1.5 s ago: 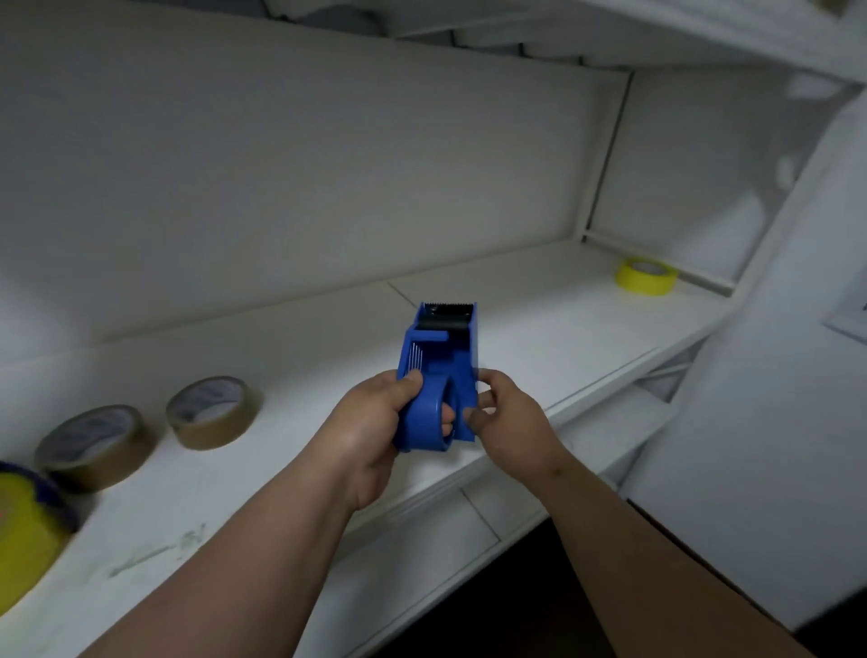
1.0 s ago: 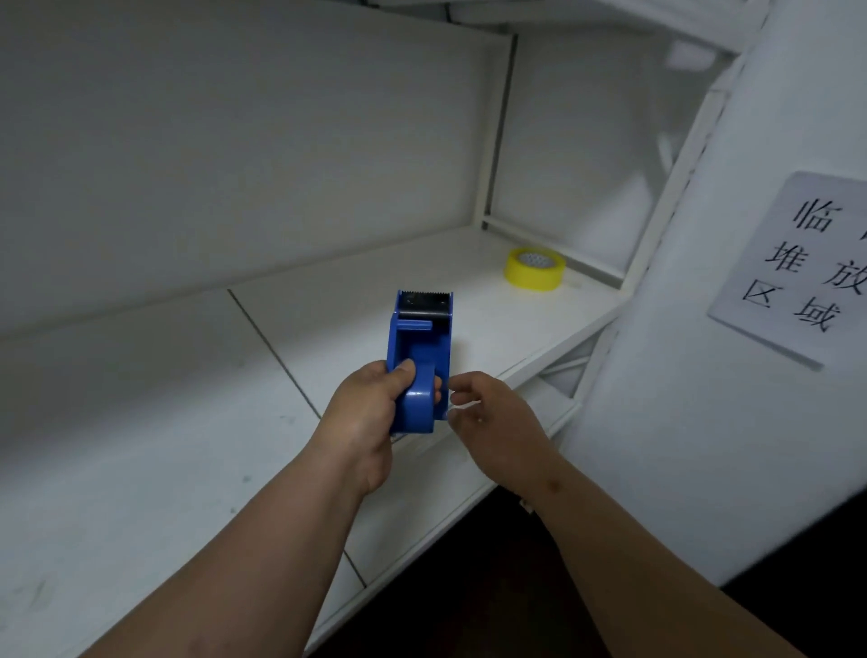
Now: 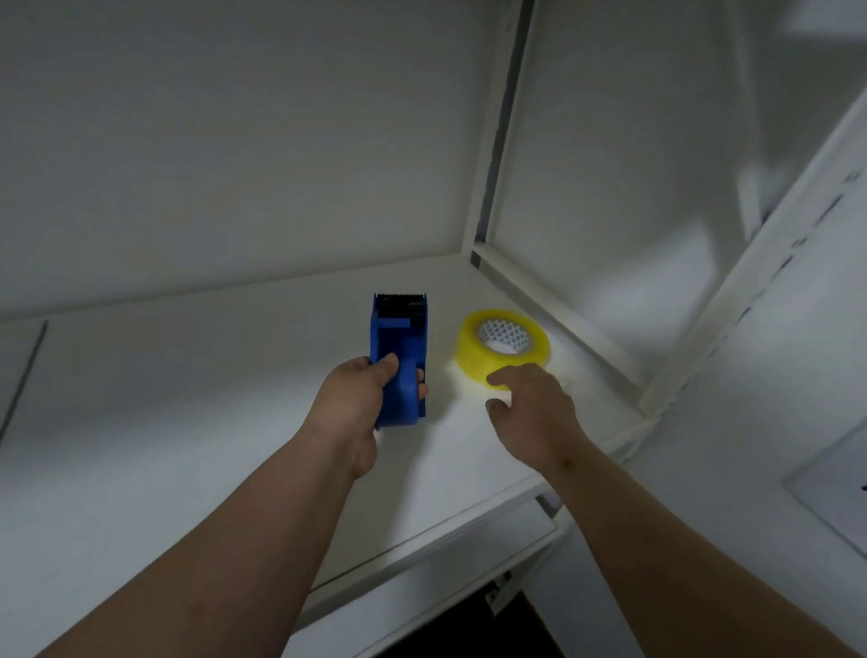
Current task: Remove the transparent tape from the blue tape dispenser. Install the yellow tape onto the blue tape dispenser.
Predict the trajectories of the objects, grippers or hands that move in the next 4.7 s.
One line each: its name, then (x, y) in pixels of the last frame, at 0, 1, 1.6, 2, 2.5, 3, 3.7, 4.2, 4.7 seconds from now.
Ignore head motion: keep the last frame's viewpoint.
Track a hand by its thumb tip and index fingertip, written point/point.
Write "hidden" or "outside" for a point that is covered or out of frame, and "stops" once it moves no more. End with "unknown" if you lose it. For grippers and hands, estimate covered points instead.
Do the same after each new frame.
blue tape dispenser: (400, 358) (423, 326) (390, 368) (281, 416) (215, 452) (244, 426) (297, 410) (258, 355) outside
yellow tape roll with white core: (501, 347) (512, 331) (496, 337) (439, 363) (399, 411) (395, 365) (357, 382) (332, 402) (96, 503)
left hand: (393, 359)/(406, 363) (413, 328)/(424, 328) (393, 372)/(399, 370) (319, 417)/(309, 409) (258, 449)/(253, 437) (255, 394)/(287, 395) (269, 350)/(315, 356) (316, 372)/(320, 362) (63, 494)/(92, 445)
right hand: (491, 397)/(488, 373) (518, 310)/(508, 313) (557, 314)/(521, 311) (494, 325)/(444, 322) (456, 359)/(414, 397) (444, 327)/(422, 349) (399, 441)/(378, 402) (391, 458)/(356, 446) (111, 589)/(85, 498)

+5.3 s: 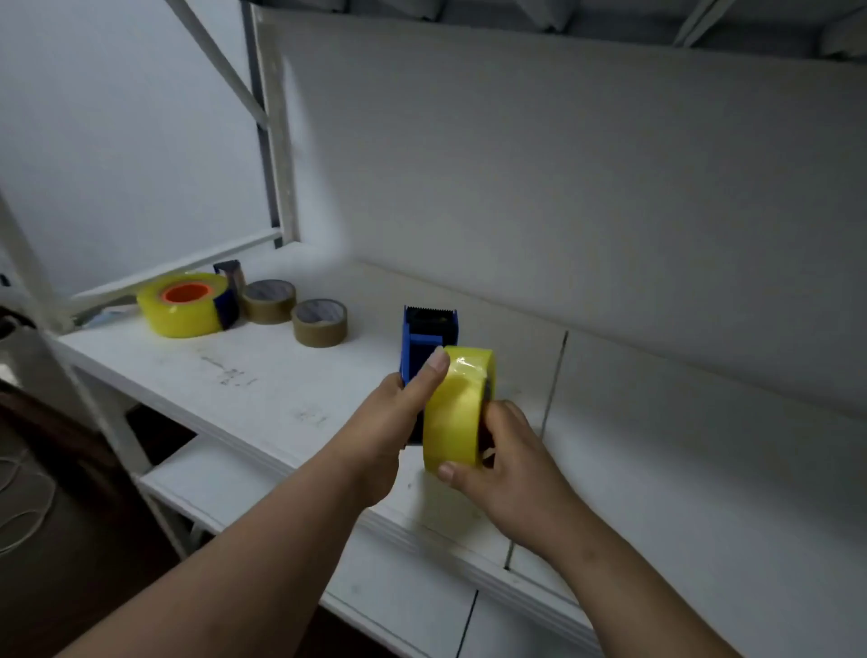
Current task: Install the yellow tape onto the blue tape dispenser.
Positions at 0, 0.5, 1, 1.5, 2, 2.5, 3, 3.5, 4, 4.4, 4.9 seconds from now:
blue tape dispenser: (423, 355) (228, 319) (141, 312) (167, 239) (152, 226) (117, 210) (215, 244) (241, 237) (276, 256) (260, 255) (232, 241)
yellow tape roll with white core: (458, 410) (249, 348) (146, 319) (173, 284) (163, 273) (114, 258) (146, 280) (197, 290) (205, 297) (204, 284) (217, 291)
left hand: (451, 348)/(468, 371) (203, 314)/(245, 315) (129, 303)/(150, 305) (164, 251)/(182, 261) (138, 245)/(201, 262) (72, 247)/(164, 254) (115, 267)/(195, 267) (180, 270)/(225, 268) (192, 273)/(235, 273) (184, 271)/(250, 273) (183, 270)/(243, 271)
right hand: (436, 454)/(455, 406) (231, 408)/(251, 376) (125, 364)/(138, 324) (148, 322)/(172, 306) (135, 309)/(168, 286) (225, 286)/(224, 298) (255, 295)/(236, 301) (251, 277)/(262, 282) (328, 289)/(319, 292) (331, 296)/(336, 299) (259, 291)/(257, 264)

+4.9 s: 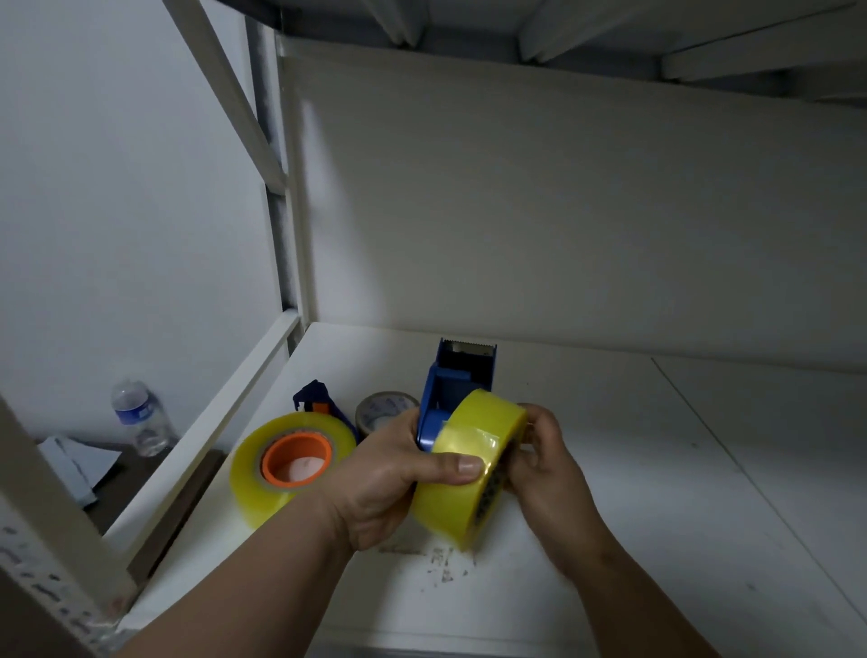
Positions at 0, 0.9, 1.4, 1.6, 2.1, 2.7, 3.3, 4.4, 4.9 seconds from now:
blue tape dispenser: (452, 388) (425, 417) (436, 413) (448, 420) (450, 429) (442, 442) (443, 448) (429, 453) (431, 468)
yellow tape roll with white core: (470, 468) (414, 497) (429, 497) (440, 503) (439, 514) (431, 530) (433, 531) (431, 543) (433, 554)
left hand: (483, 470)/(492, 428) (434, 469)/(449, 466) (454, 473)/(460, 469) (459, 451)/(465, 476) (457, 481)/(467, 488) (442, 491)/(452, 501) (457, 507)/(454, 491) (457, 524)/(444, 505) (465, 522)/(438, 531)
right hand: (496, 443)/(499, 411) (461, 478)/(453, 450) (476, 483)/(450, 477) (447, 545)/(437, 490) (429, 527)/(434, 500) (417, 591)/(417, 518) (482, 509)/(476, 487) (454, 456)/(440, 457) (448, 475)/(440, 480)

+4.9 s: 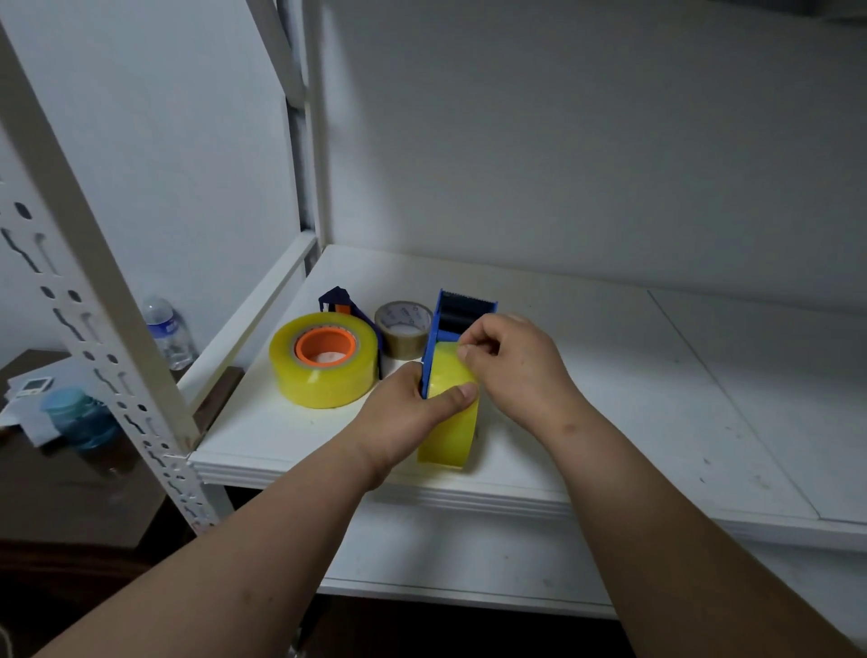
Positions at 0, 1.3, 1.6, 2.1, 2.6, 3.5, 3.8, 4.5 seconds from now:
blue tape dispenser: (450, 339) (422, 329) (422, 332) (428, 323) (423, 319) (445, 324) (445, 320) (441, 316)
yellow tape roll with white core: (450, 404) (448, 391) (445, 388) (450, 385) (446, 375) (460, 384) (460, 384) (452, 380)
left hand: (478, 378)/(454, 391) (456, 351)/(429, 360) (452, 351)/(427, 359) (462, 354)/(427, 362) (458, 334)/(431, 350) (475, 370)/(455, 362) (466, 348)/(444, 368) (459, 342)/(439, 355)
right hand: (464, 345)/(457, 348) (468, 318)/(468, 328) (472, 318)/(470, 327) (483, 319)/(482, 327) (493, 298)/(491, 304) (511, 300)/(509, 306) (519, 304)/(514, 308) (489, 312)/(491, 321)

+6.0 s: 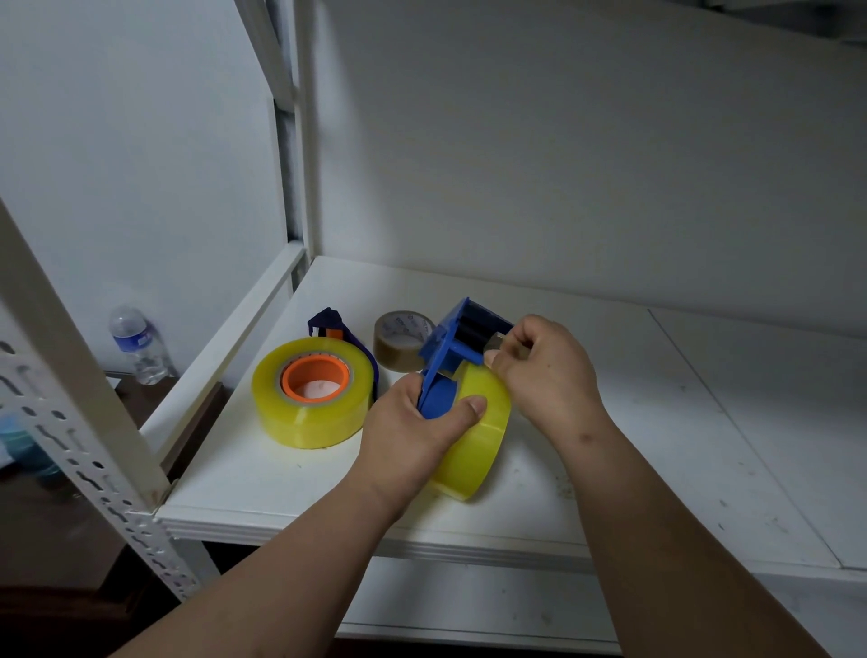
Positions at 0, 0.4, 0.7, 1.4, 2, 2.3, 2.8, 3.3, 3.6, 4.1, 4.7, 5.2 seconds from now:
yellow tape roll with white core: (473, 431) (474, 430) (460, 430) (453, 424) (466, 426) stops
left hand: (479, 395)/(442, 408) (480, 394)/(450, 409) (459, 379)/(439, 409) (454, 376)/(451, 391) (475, 390)/(450, 396) (476, 388)/(449, 394) (484, 391)/(456, 392) (473, 385)/(445, 396) (481, 390)/(459, 389) (482, 389)/(460, 389) (482, 387)/(459, 391) (486, 394)/(461, 392)
right hand: (486, 347)/(506, 357) (487, 343)/(507, 350) (480, 347)/(487, 351) (470, 334)/(487, 342) (487, 340)/(505, 351) (503, 347)/(500, 353) (502, 347)/(499, 354) (492, 340)/(490, 345) (489, 339)/(499, 343) (498, 349)/(509, 342) (495, 343)/(515, 348) (495, 333)/(501, 339)

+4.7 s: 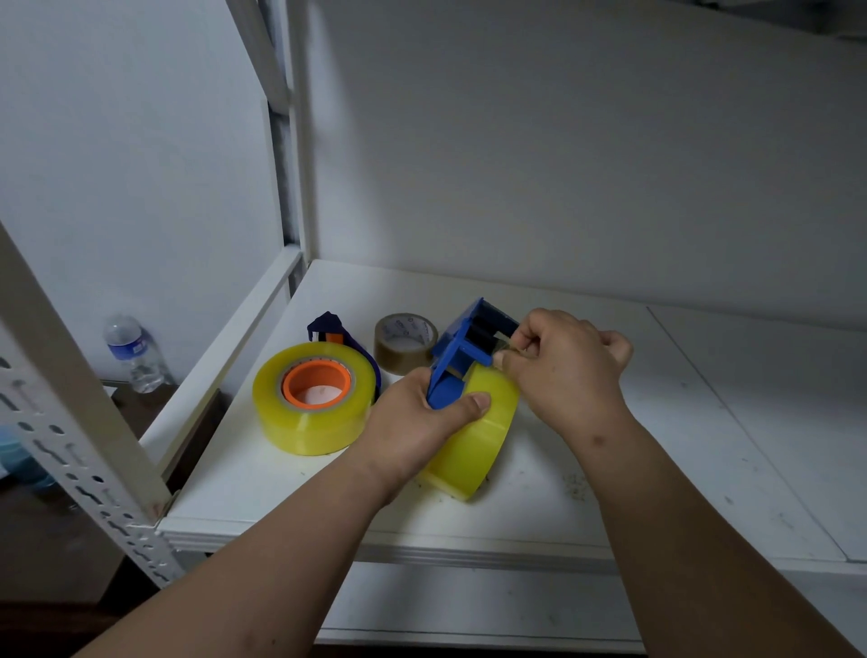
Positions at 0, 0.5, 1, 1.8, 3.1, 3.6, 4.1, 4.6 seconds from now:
blue tape dispenser: (462, 353) (460, 354) (474, 353) (477, 355) (471, 342) (477, 346) (481, 348) (484, 349)
left hand: (487, 390)/(463, 394) (492, 397)/(466, 395) (515, 403)/(481, 392) (515, 406)/(482, 402) (477, 364)/(464, 378) (472, 359)/(474, 389) (486, 357)/(478, 401) (490, 357)/(478, 401)
right hand: (499, 345)/(519, 349) (498, 335)/(505, 341) (511, 343)/(519, 345) (521, 352)/(523, 349) (495, 330)/(517, 334) (496, 312)/(513, 321) (514, 315)/(513, 322) (509, 315)/(517, 327)

